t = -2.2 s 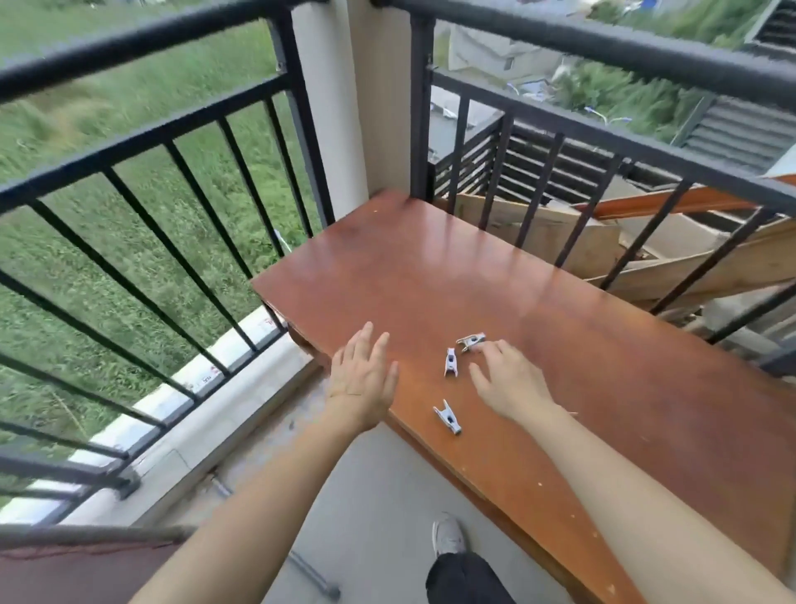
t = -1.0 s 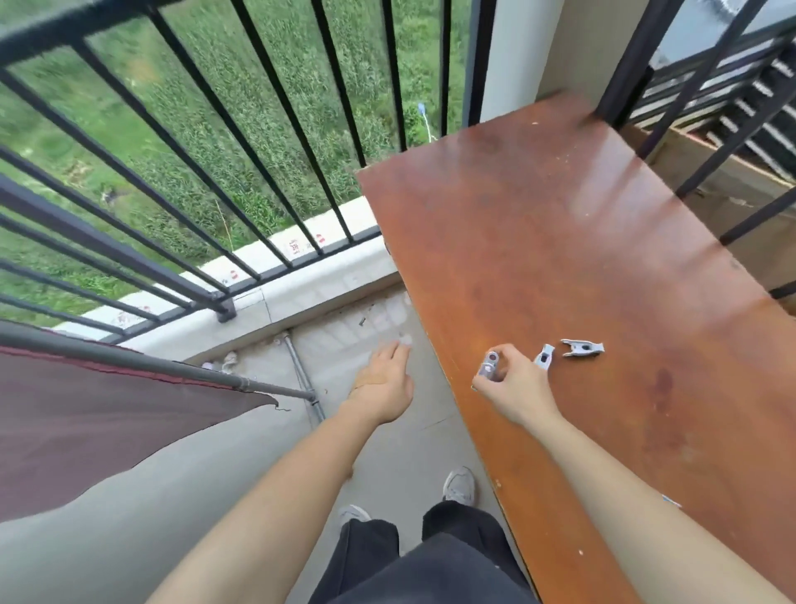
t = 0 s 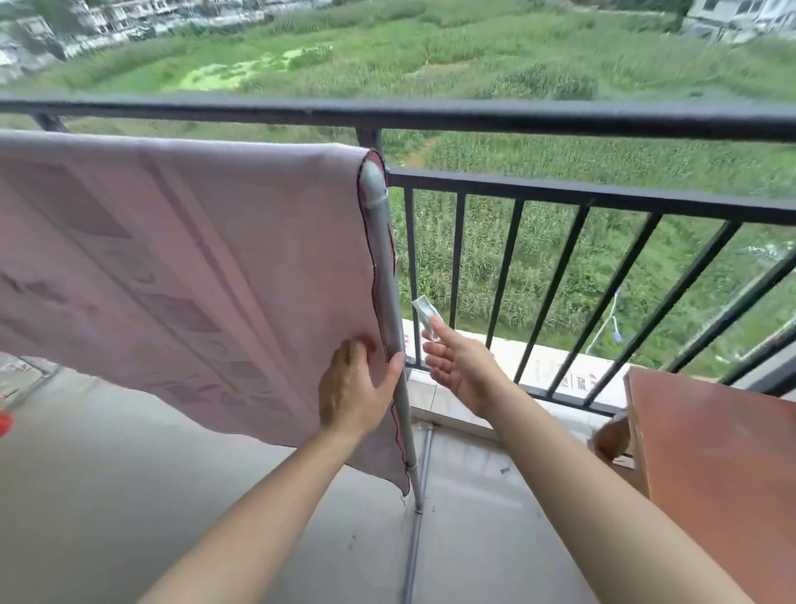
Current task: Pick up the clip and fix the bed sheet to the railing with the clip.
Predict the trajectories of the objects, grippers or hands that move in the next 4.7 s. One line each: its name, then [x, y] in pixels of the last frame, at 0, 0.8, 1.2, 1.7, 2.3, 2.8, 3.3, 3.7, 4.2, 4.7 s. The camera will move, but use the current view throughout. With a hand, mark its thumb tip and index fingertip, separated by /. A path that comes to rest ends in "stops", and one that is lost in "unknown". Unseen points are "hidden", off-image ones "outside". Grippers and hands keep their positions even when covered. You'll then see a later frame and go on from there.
silver clothes clip: [427, 314] [427, 274] [434, 317] [449, 331] [435, 330] [428, 330] stops
pink patterned bed sheet: [211, 286] [209, 284] [217, 287] [220, 278] [206, 277] [214, 277] [330, 393] stops
left hand: [397, 355]/[371, 358] [410, 342]/[405, 360] [407, 354]/[421, 333] [400, 293]/[444, 264] [423, 308]/[427, 308] [455, 291]/[455, 288] [492, 394]/[490, 363] [639, 536]/[647, 487] outside outside
right hand: [426, 321]/[419, 339] [432, 289]/[420, 285] [430, 327]/[422, 325] [449, 332]/[446, 334] [443, 337]/[444, 322] [461, 324]/[469, 289] [535, 377]/[544, 357] outside outside outside

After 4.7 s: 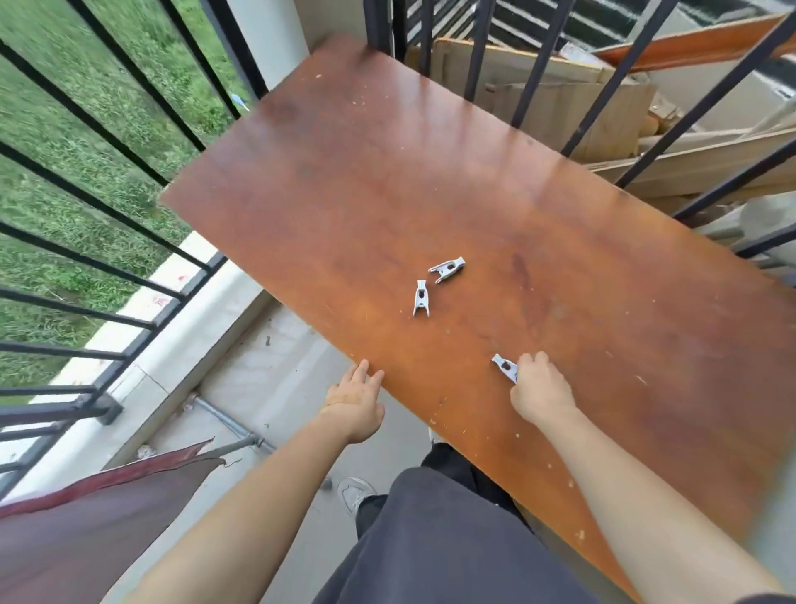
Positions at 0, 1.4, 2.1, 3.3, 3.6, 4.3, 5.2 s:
silver clothes clip: [505, 367] outside outside outside hidden hidden hidden
silver clothes clip: [422, 298] [422, 298] [422, 298] [422, 298] [422, 298] [419, 291] outside
left hand: [379, 398]/[377, 365] outside outside [84, 362]/[85, 342] [287, 309]/[279, 286] [354, 328]/[346, 315] outside
right hand: [521, 386]/[526, 371] [59, 478]/[63, 453] [12, 491]/[35, 484] [275, 295]/[279, 249] [442, 288]/[452, 251] [413, 302]/[431, 303] outside

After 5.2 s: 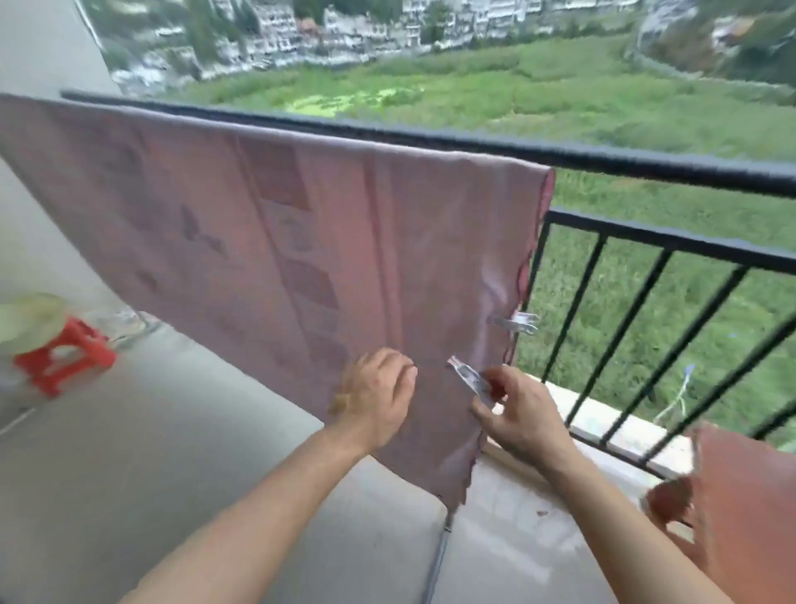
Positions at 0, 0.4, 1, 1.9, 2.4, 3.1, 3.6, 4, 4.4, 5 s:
silver clothes clip: [471, 379] [172, 278] [50, 196] outside outside outside outside outside outside outside
pink patterned bed sheet: [305, 268] [305, 268] [305, 268] [305, 268] [305, 268] [305, 268] outside outside outside outside
left hand: [408, 370]/[408, 376] [13, 286]/[22, 280] outside outside outside outside outside outside outside outside
right hand: [473, 405]/[480, 389] [157, 286]/[162, 275] [37, 191]/[45, 187] outside outside outside outside outside outside outside

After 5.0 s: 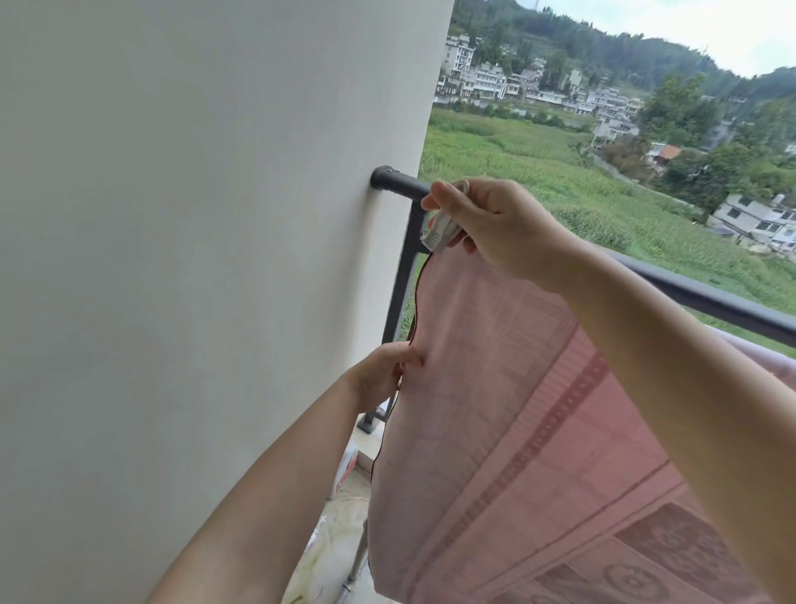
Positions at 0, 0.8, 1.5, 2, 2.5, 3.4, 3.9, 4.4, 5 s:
silver clothes clip: [442, 225] [376, 296] [370, 289] [392, 319] [406, 339] [394, 327] hidden hidden hidden
pink patterned bed sheet: [566, 436] [532, 419] [522, 417] [528, 417] [531, 424] [586, 415] stops
left hand: [424, 369]/[437, 366] [411, 365]/[417, 368] [418, 358]/[422, 361] [411, 357]/[420, 355] [407, 357]/[414, 355] [390, 451]/[377, 427] outside unknown
right hand: [438, 189]/[434, 214] [360, 316]/[366, 273] [351, 286]/[359, 269] [366, 313]/[379, 296] [376, 337]/[383, 318] [465, 483]/[471, 440] outside unknown

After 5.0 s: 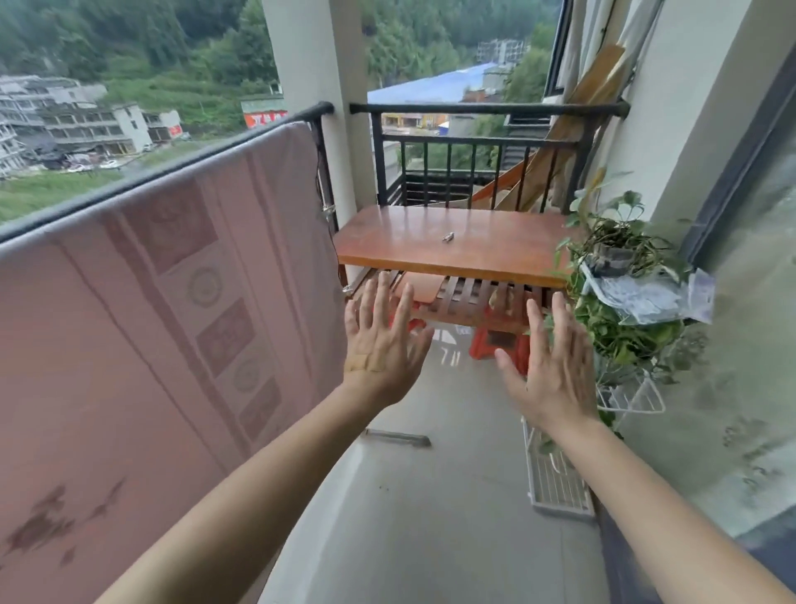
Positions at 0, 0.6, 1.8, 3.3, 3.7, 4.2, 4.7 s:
silver clothes clip: [449, 237] [449, 237] [449, 237] [431, 308] [417, 437] outside hidden
left hand: [425, 326]/[404, 285] [467, 202]/[450, 183] [427, 227]/[416, 223] [477, 322]/[449, 357] [558, 494]/[583, 601] unknown
right hand: [504, 351]/[539, 302] [496, 214]/[511, 184] [455, 222]/[455, 215] [448, 303]/[429, 304] [444, 439]/[417, 438] outside unknown

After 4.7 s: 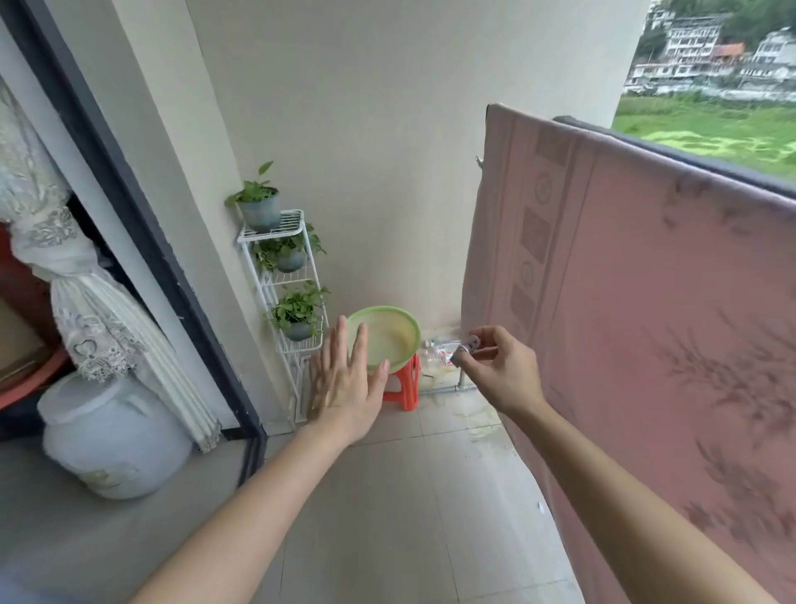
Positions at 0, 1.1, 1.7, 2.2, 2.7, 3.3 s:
silver clothes clip: [465, 350] [467, 212] [479, 236] [478, 240] [479, 231] [518, 257]
pink patterned bed sheet: [641, 324] [641, 324] [548, 241] [557, 249] [561, 261] [563, 299]
left hand: [382, 358]/[359, 323] [435, 236]/[424, 220] [474, 263]/[483, 257] [477, 271]/[483, 277] [484, 276]/[487, 277] [518, 284]/[520, 285]
right hand: [458, 353]/[467, 341] [472, 206]/[466, 209] [478, 227]/[485, 229] [476, 231]/[485, 232] [475, 225]/[483, 221] [511, 249]/[514, 247]

